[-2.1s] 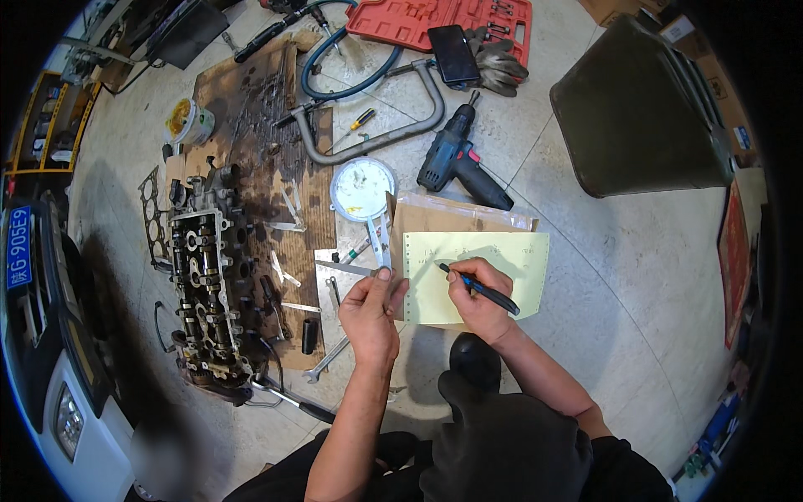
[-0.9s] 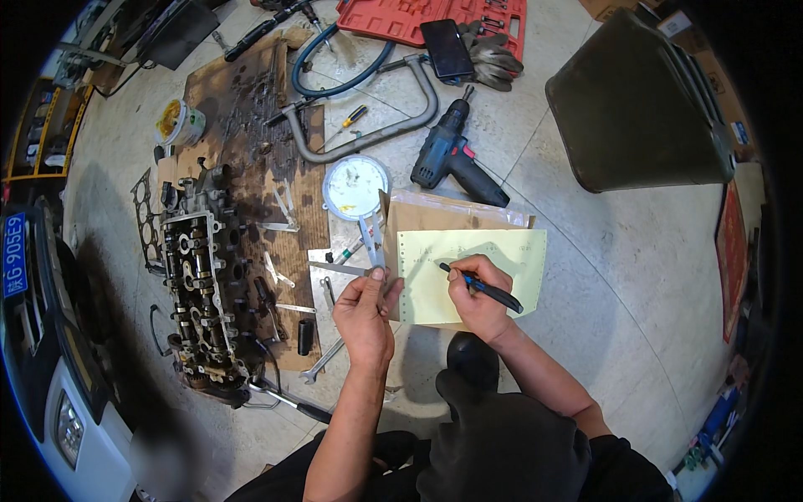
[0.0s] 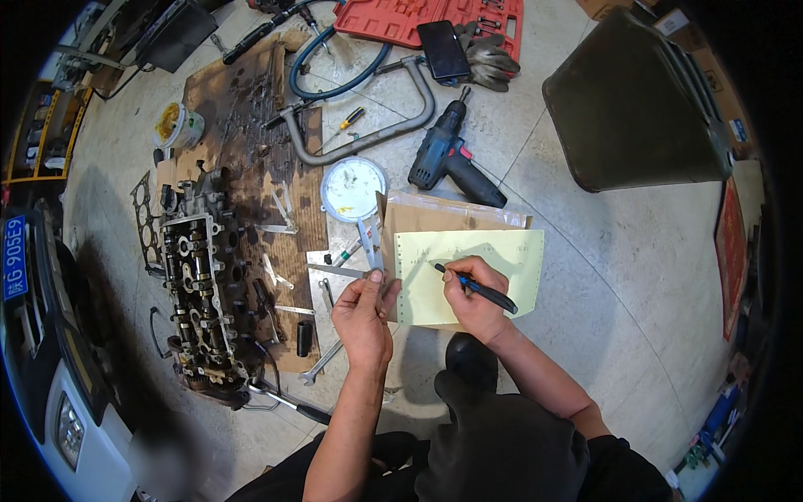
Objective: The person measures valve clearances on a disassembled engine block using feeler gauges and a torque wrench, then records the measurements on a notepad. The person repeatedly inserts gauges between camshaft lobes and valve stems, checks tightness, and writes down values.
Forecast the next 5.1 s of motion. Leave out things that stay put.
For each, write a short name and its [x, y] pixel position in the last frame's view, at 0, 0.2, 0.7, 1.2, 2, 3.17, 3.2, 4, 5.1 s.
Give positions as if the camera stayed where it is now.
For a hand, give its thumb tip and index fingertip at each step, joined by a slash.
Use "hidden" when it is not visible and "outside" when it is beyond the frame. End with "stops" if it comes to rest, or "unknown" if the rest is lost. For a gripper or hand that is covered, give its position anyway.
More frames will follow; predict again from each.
black and blue pen: [478, 287] [478, 288] [521, 285] [489, 289] [458, 273] stops
bunch of feeler gauge blades: [369, 264] [369, 264] [353, 266] [246, 344] [205, 348] [247, 444] [248, 445] [205, 412] [215, 424]
ratchet wrench with socket: [286, 402] [286, 402] [286, 402] [286, 402] [286, 402] [286, 402] [286, 402] [286, 393] [263, 432]
left hand: [374, 277]/[377, 284] [372, 275]/[378, 281] [357, 280]/[360, 287] [251, 357]/[253, 366] [214, 358]/[217, 365] [257, 448]/[260, 452] [258, 451]/[260, 454] [211, 413]/[215, 413] [220, 423]/[223, 423]
right hand: [449, 274]/[453, 270] [450, 274]/[454, 270] [495, 274]/[495, 270] [461, 273]/[461, 266] [480, 270]/[467, 247] [283, 433]/[289, 424] [289, 429]/[296, 420] [306, 421]/[310, 406] [284, 454]/[277, 442]

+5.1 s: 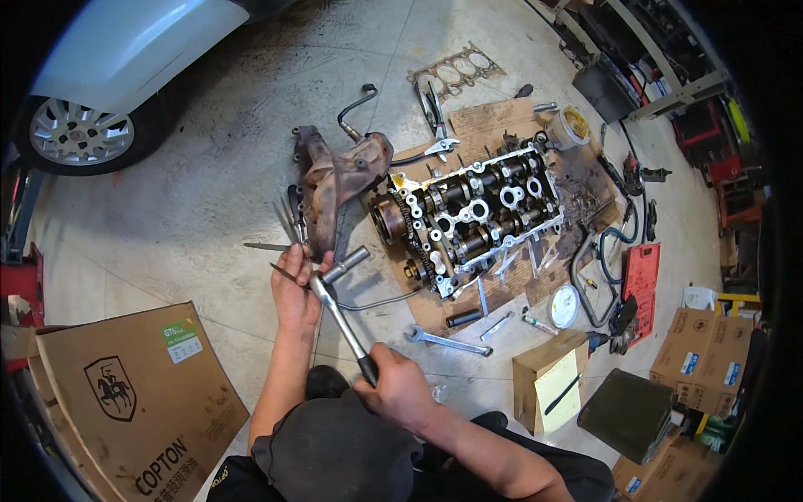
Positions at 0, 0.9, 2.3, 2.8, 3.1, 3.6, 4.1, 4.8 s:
bunch of feeler gauge blades: [287, 238] [321, 261] [370, 261] [348, 262] [309, 249] [304, 200] [313, 193] [303, 194]
ratchet wrench with socket: [344, 326] [362, 341] [380, 353] [380, 353] [373, 346] [347, 282] [353, 290] [348, 277]
left hand: [295, 248]/[301, 254] [324, 271]/[328, 275] [371, 275]/[368, 272] [352, 273]/[349, 270] [316, 255]/[313, 254] [310, 205]/[310, 206] [317, 198]/[317, 203] [310, 195]/[311, 199]
right hand: [365, 377]/[376, 361] [382, 379]/[390, 368] [430, 268]/[435, 277] [397, 304]/[399, 302] [385, 374]/[392, 361] [364, 319]/[374, 315] [353, 307]/[357, 278] [362, 341]/[370, 316]

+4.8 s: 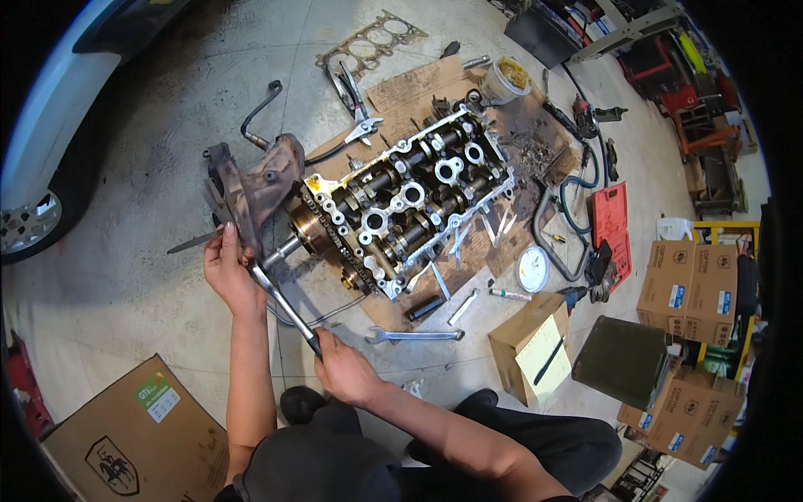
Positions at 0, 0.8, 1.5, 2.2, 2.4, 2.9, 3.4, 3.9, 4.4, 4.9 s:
bunch of feeler gauge blades: [220, 230] [231, 231] [214, 222] [234, 234] [217, 230] [232, 233] [232, 230] [233, 229] [233, 231] [237, 222]
ratchet wrench with socket: [286, 306] [296, 317] [286, 316] [298, 312] [285, 318] [297, 321] [298, 321] [296, 328] [299, 331] [293, 324]
left hand: [227, 228]/[229, 232] [237, 231]/[237, 234] [221, 225]/[223, 231] [237, 234]/[236, 239] [225, 233]/[227, 236] [235, 233]/[234, 237] [237, 232]/[235, 237] [234, 230]/[236, 236] [236, 232]/[237, 236] [244, 226]/[244, 229]
right hand: [321, 364]/[323, 336] [323, 365]/[327, 342] [304, 379]/[314, 353] [326, 356]/[330, 338] [302, 377]/[314, 353] [318, 380]/[323, 356] [317, 371]/[319, 346] [306, 388]/[320, 362] [314, 391]/[324, 371] [312, 382]/[323, 362]

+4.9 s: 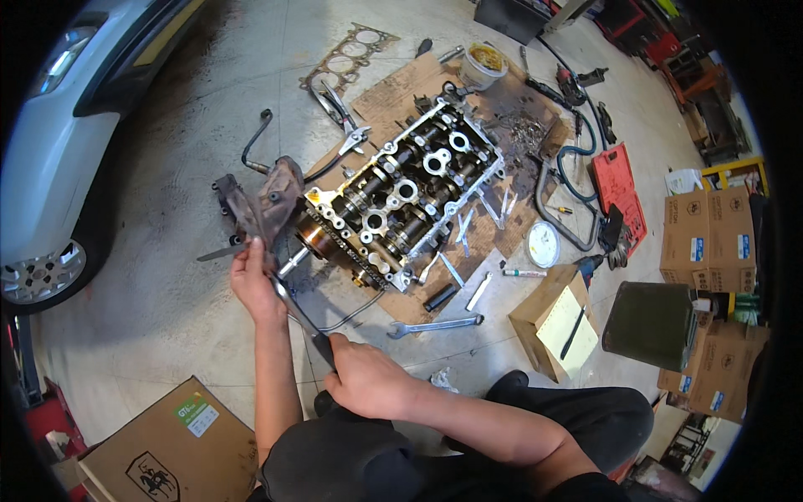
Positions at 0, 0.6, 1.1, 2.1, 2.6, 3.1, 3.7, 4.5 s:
bunch of feeler gauge blades: [248, 241] [256, 251] [253, 250] [278, 263] [327, 270] [326, 273] [325, 281] [329, 282]
ratchet wrench with socket: [304, 319] [316, 310] [312, 313] [333, 337] stops
left hand: [255, 243]/[256, 246] [263, 252]/[261, 256] [260, 252]/[260, 254] [284, 274]/[281, 272] [326, 286]/[323, 285] [326, 286]/[324, 286] [326, 288]/[323, 286] [331, 292]/[328, 288]
right hand: [333, 375]/[342, 356] [345, 338]/[354, 325] [337, 341]/[346, 333] [333, 301]/[333, 294] [364, 267]/[350, 282] [359, 267]/[356, 273] [408, 195]/[415, 200] [399, 198]/[400, 208]

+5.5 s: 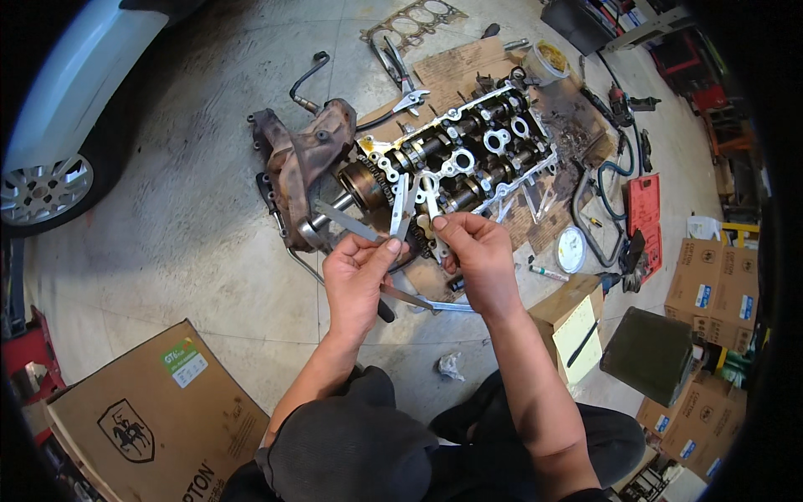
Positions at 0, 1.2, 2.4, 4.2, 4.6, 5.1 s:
bunch of feeler gauge blades: [390, 233] [402, 237] [426, 267] [425, 263] [428, 263] [428, 273]
single feeler gauge blade: [432, 205] [432, 240] [460, 271] [457, 270] [465, 274] [461, 285]
single feeler gauge blade: hidden hidden hidden [440, 210] [474, 145] [458, 167]
single feeler gauge blade: hidden hidden hidden [417, 214] [421, 226] [419, 239]
left hand: [391, 242]/[387, 244] [403, 247]/[398, 246] [431, 269]/[420, 267] [429, 268]/[419, 264] [428, 273]/[418, 269] [425, 281]/[419, 276]
right hand: [441, 224]/[439, 232] [453, 218]/[466, 215] [422, 235]/[433, 233] [428, 236]/[435, 225] [474, 158]/[472, 162] [461, 164]/[467, 174]

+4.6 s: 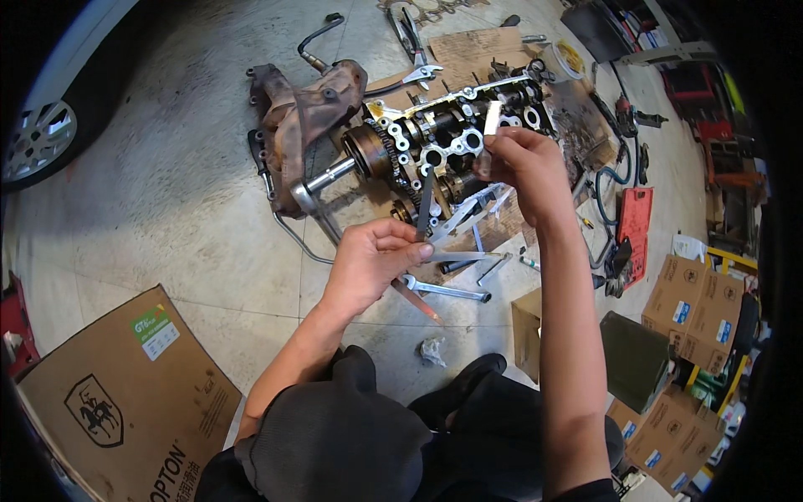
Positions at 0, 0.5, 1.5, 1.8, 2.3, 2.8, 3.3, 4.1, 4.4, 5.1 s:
bunch of feeler gauge blades: [429, 241] [428, 252] [427, 246] [419, 232] [416, 222] [437, 253] [440, 264] [442, 260] [442, 256] [455, 263]
single feeler gauge blade: [467, 256] [461, 267] [457, 261] [452, 240] hidden hidden hidden hidden hidden hidden
single feeler gauge blade: [491, 125] [464, 146] [454, 149] [507, 158] [457, 219] hidden hidden hidden hidden hidden
single feeler gauge blade: [425, 201] [422, 214] [421, 203] [406, 191] [394, 186] [473, 144] [466, 146] [453, 150] [456, 149] [469, 223]
left hand: [428, 251]/[417, 246] [424, 259]/[418, 254] [422, 253]/[416, 247] [414, 240]/[404, 236] [413, 229]/[404, 226] [431, 260]/[427, 248] [431, 268]/[427, 257] [431, 267]/[426, 256] [428, 261]/[425, 247] [447, 268]/[447, 237]
right hand: [489, 138]/[485, 142] [468, 144]/[473, 155] [467, 141]/[463, 150] [505, 176]/[497, 181] [454, 237]/[460, 231] [455, 177]/[455, 177] [476, 152]/[473, 162] [464, 142]/[459, 151] [463, 142]/[460, 153] [483, 212]/[481, 220]

